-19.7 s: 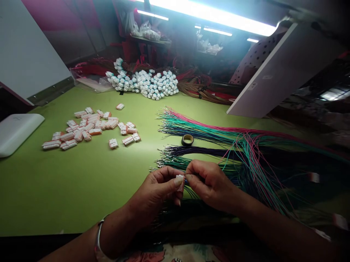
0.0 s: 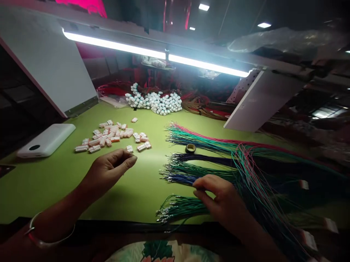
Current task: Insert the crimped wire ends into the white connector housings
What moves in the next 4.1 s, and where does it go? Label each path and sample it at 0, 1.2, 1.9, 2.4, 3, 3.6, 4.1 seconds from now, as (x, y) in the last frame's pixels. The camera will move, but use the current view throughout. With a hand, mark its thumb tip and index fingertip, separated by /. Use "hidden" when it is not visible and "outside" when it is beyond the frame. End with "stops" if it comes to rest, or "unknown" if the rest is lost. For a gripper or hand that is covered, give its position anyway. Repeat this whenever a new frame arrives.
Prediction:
white and orange connector housing: (142, 147) (147, 152) (162, 174) (178, 189) (181, 191) stops
green crimped wire: hidden (194, 197) (194, 189) (187, 194) (189, 197) stops
right hand: (196, 192)/(194, 192) (196, 195)/(194, 202) (197, 191)/(196, 194) (191, 194)/(191, 200) (191, 198)/(194, 206) stops

